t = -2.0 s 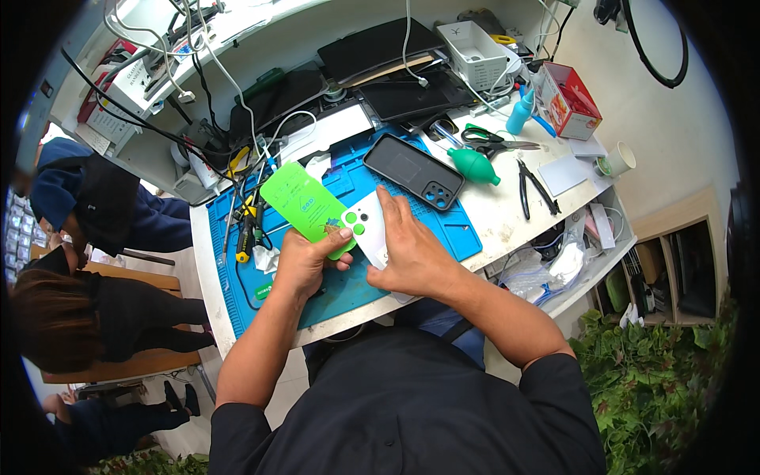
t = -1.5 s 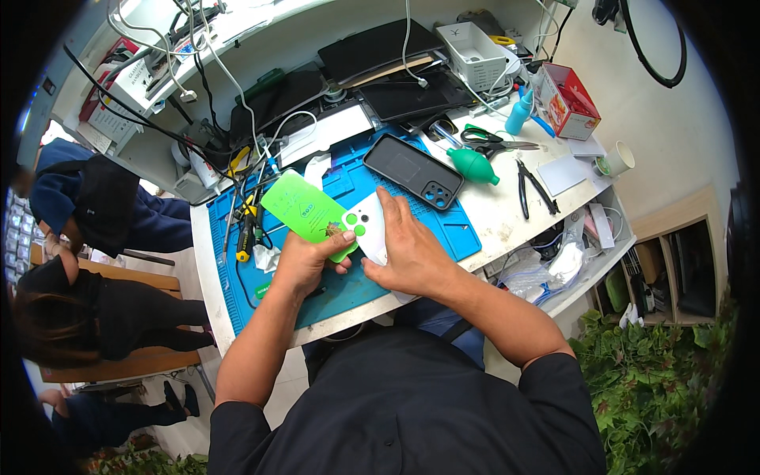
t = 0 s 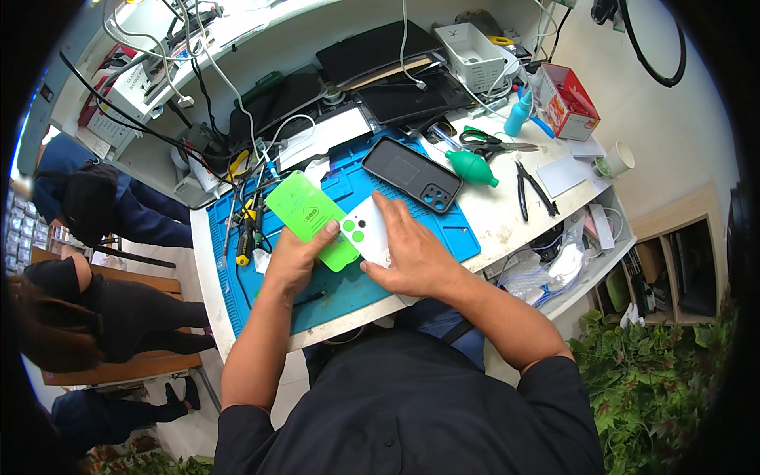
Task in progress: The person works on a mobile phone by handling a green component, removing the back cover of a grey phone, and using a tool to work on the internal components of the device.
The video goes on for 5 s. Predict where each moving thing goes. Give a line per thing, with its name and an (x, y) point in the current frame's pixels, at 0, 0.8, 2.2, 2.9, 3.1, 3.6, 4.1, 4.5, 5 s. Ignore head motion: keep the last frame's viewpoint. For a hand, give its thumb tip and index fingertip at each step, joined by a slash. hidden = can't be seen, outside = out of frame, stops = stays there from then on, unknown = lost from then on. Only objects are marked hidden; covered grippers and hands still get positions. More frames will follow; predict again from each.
green plastic film sheet: (311, 220) (311, 216) (261, 217) stops
grey phone back cover: (376, 239) (378, 243) (379, 241) (378, 239) (378, 240) (383, 236) (389, 234) (392, 233) (403, 231)
left hand: (339, 226)/(336, 217) (331, 218)/(329, 212) (363, 256)/(355, 215) (361, 248)/(352, 212) stops
right hand: (370, 264)/(383, 194) (372, 265)/(377, 197) (358, 252)/(376, 188) (362, 250)/(378, 186) (363, 249)/(378, 187) (367, 243)/(377, 188) (374, 236)/(375, 190) (381, 232)/(374, 191) (389, 224)/(369, 194)

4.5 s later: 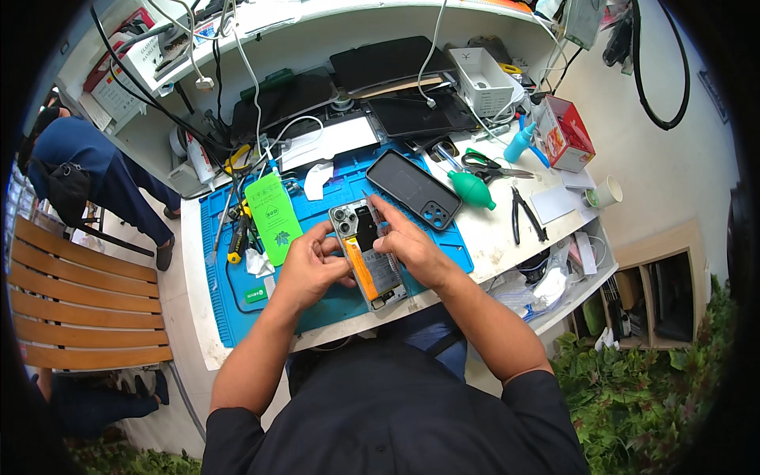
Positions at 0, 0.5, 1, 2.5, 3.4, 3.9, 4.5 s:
phone body with battery and orange strip: (368, 255) (374, 253) (377, 256) (345, 241) (321, 231) (361, 252) (363, 265)
grey phone back cover: (389, 245) (401, 244) (401, 245) (402, 225) (504, 186) (413, 181) (407, 184)
left hand: (353, 260)/(352, 221) (355, 260)/(357, 223) (359, 230)/(351, 195) (344, 238)/(337, 212) (308, 239)/(311, 191) (355, 243)/(372, 219) (247, 237)/(249, 221)
right hand: (380, 242)/(374, 201) (391, 236)/(370, 204) (392, 237)/(373, 201) (407, 200)/(388, 200) (517, 173)/(510, 166) (442, 166)/(433, 154) (426, 183)/(428, 162)

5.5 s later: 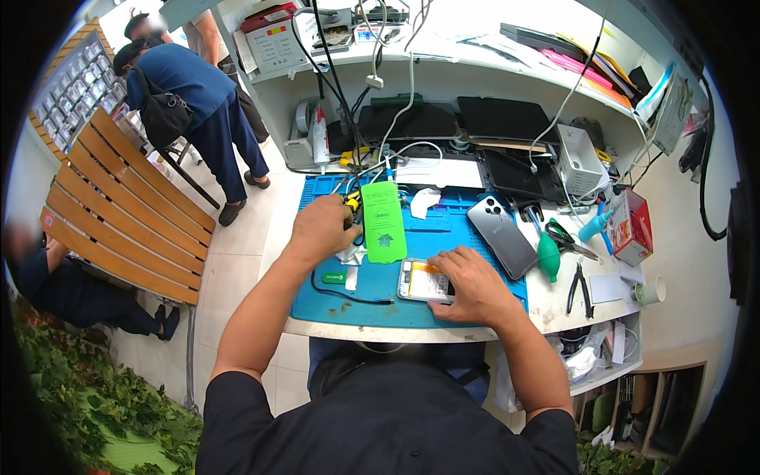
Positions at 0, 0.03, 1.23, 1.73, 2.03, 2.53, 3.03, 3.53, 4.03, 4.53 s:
black and green precision screwdriver: (351, 221) (352, 219) (382, 257) (396, 259) (410, 275) (416, 271) (417, 261) (412, 267) stops
left hand: (353, 228)/(344, 221) (353, 228)/(344, 222) (389, 267)/(375, 214) (407, 271)/(406, 227) (408, 284)/(427, 255) (418, 284)/(437, 255) (421, 279)/(436, 249) (414, 285)/(433, 252) (412, 281)/(430, 245) (415, 285)/(435, 236)
right hand: (436, 301)/(433, 265) (436, 300)/(433, 265) (439, 306)/(437, 271) (441, 308)/(438, 272) (439, 308)/(439, 275) (431, 321)/(429, 298) (431, 334)/(428, 303) (428, 317)/(433, 313) (435, 289)/(433, 282) (431, 293)/(427, 284)

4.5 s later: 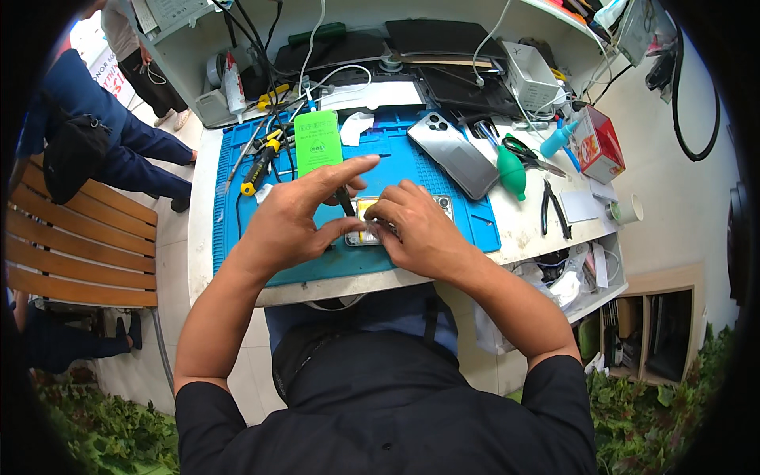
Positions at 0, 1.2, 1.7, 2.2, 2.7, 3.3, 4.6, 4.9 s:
black and green precision screwdriver: (346, 202) (303, 177) (296, 176) (289, 178) (252, 85) (264, 61) (281, 201) (306, 183)
left hand: (358, 221)/(371, 154) (316, 193)/(314, 174) (317, 192)/(316, 170) (314, 193)/(310, 175) (254, 92)/(262, 78) (263, 70)/(268, 61) (301, 205)/(293, 204) (330, 205)/(299, 132)
right hand: (381, 229)/(374, 219) (489, 207)/(494, 205) (465, 178)/(465, 174) (486, 185)/(482, 176) (474, 192)/(468, 180) (466, 225)/(446, 206) (395, 251)/(391, 201) (394, 249)/(391, 199)

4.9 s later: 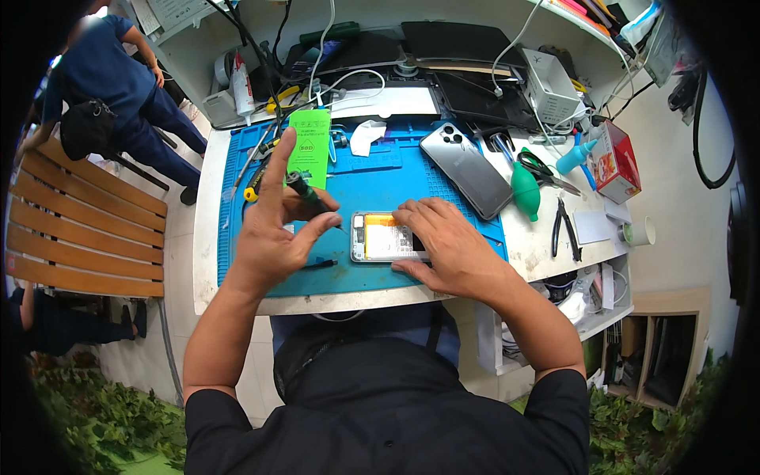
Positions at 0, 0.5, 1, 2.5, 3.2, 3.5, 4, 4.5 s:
black and green precision screwdriver: (311, 198) (328, 208) (347, 217) (337, 223) (272, 205) (287, 202) (326, 195) (327, 197)
left hand: (335, 221)/(304, 145) (347, 232)/(335, 170) (354, 236)/(364, 193) (350, 243)/(365, 180) (300, 211)/(259, 154) (316, 213)/(282, 151) (348, 211)/(337, 150) (348, 213)/(338, 152)
right hand: (400, 266)/(398, 215) (400, 267)/(399, 216) (401, 266)/(397, 217) (384, 253)/(374, 234) (449, 218)/(459, 217) (491, 192)/(489, 176) (430, 234)/(427, 217) (429, 237)/(425, 225)

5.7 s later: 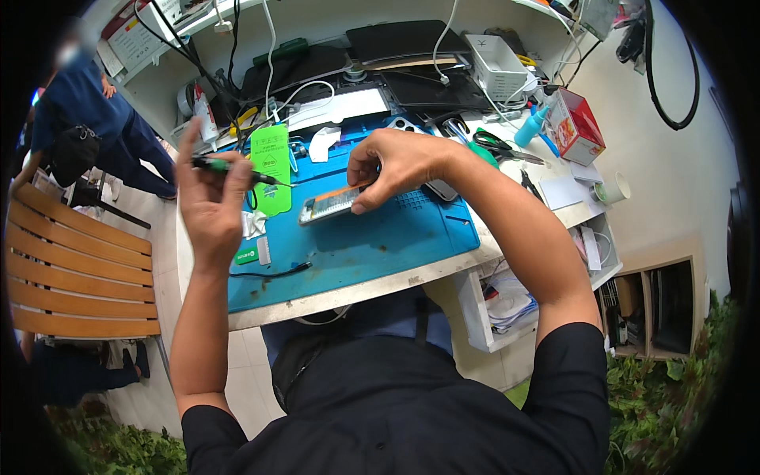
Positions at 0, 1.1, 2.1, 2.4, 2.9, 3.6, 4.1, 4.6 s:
phone body with battery and orange strip: (348, 202) (373, 200) (353, 229) stops
black and green precision screwdriver: (235, 171) (238, 173) (272, 205) (277, 210) (287, 203) stops
left hand: (245, 168)/(208, 123) (254, 170)/(269, 178) (291, 214)/(266, 168) (297, 219)/(280, 173) (305, 219)/(301, 177) (303, 224)/(304, 174) (295, 221)/(300, 173) (305, 224)/(290, 162)
right hand: (361, 213)/(363, 188) (378, 207)/(368, 195) (368, 251)/(357, 220) (369, 252)/(361, 221) (364, 252)/(354, 224) (347, 251)/(343, 226) (338, 239)/(332, 226) (335, 229)/(332, 221)

